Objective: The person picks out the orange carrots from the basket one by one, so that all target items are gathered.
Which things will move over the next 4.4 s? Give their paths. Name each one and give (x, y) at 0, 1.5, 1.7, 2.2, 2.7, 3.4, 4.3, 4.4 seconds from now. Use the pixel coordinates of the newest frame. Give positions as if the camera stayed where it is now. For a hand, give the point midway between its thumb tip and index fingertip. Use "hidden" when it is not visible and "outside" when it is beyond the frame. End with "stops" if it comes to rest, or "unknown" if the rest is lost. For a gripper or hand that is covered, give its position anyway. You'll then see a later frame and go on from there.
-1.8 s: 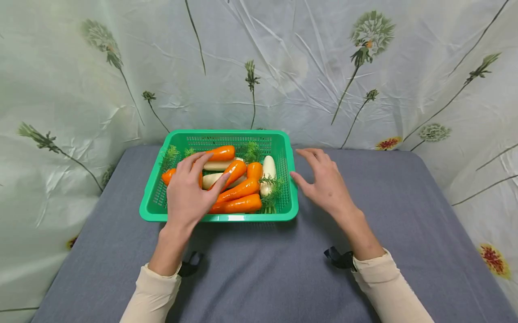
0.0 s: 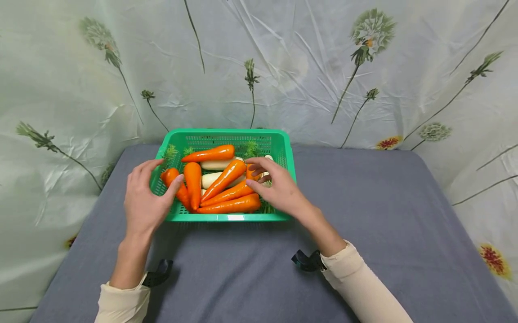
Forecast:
orange carrot: (225, 179) (225, 179) (220, 176) (229, 172) (234, 167) (243, 166) (259, 158) (261, 158)
left hand: (168, 169) (160, 189) stops
right hand: (242, 173) (217, 180) (217, 178) (217, 176) (222, 169) (228, 170) (249, 165) (251, 164)

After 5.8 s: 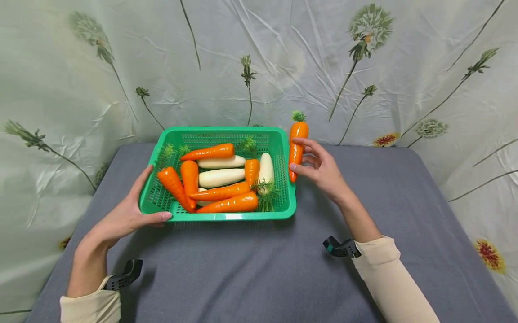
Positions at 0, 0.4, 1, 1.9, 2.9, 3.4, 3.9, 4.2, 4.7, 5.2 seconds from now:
orange carrot: (297, 149) (304, 152) (304, 161) (300, 171) stops
right hand: (290, 154) (299, 157) (303, 164) (299, 174) (305, 179) (306, 181) (308, 167) (304, 161) (292, 162) (271, 173)

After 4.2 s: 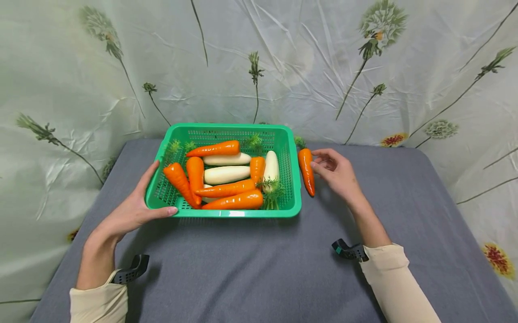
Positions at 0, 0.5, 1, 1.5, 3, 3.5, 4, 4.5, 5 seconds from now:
orange carrot: (237, 202) (237, 202) (237, 202) (237, 202) (233, 197) (232, 195) (237, 184) (246, 183) (261, 189)
right hand: (310, 160) (298, 161) (277, 171) (267, 180) (244, 191) (240, 193) (242, 180) (249, 175) (260, 175)

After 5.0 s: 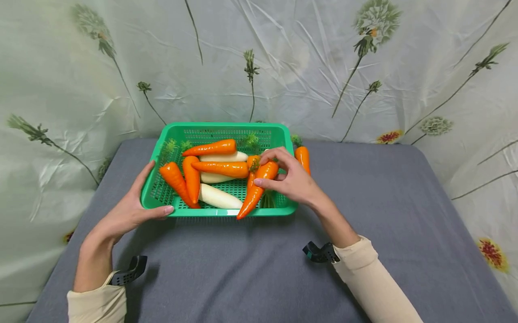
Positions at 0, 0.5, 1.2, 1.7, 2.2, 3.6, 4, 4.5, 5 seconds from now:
orange carrot: (258, 188) (273, 181) (298, 170) (313, 165) (320, 165) stops
right hand: (256, 173) (267, 164) (297, 155) (310, 148) (316, 148) (318, 155) (318, 153) (322, 149) (319, 153)

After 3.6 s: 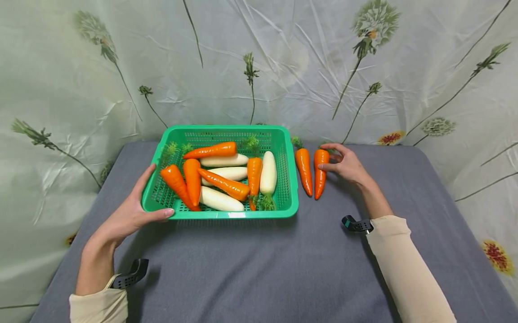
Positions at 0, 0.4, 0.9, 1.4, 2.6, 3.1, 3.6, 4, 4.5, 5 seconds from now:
right hand: (318, 157) (318, 155) (323, 151) (320, 155) (322, 150) (311, 147) (299, 145) (284, 147) (268, 154) (258, 160)

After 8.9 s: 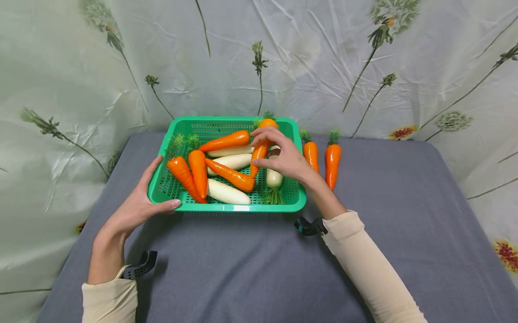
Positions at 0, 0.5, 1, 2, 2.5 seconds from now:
orange carrot: (261, 146) (266, 146) (280, 145) (307, 143) (318, 146)
right hand: (248, 155) (256, 159) (271, 155) (297, 154) (309, 151)

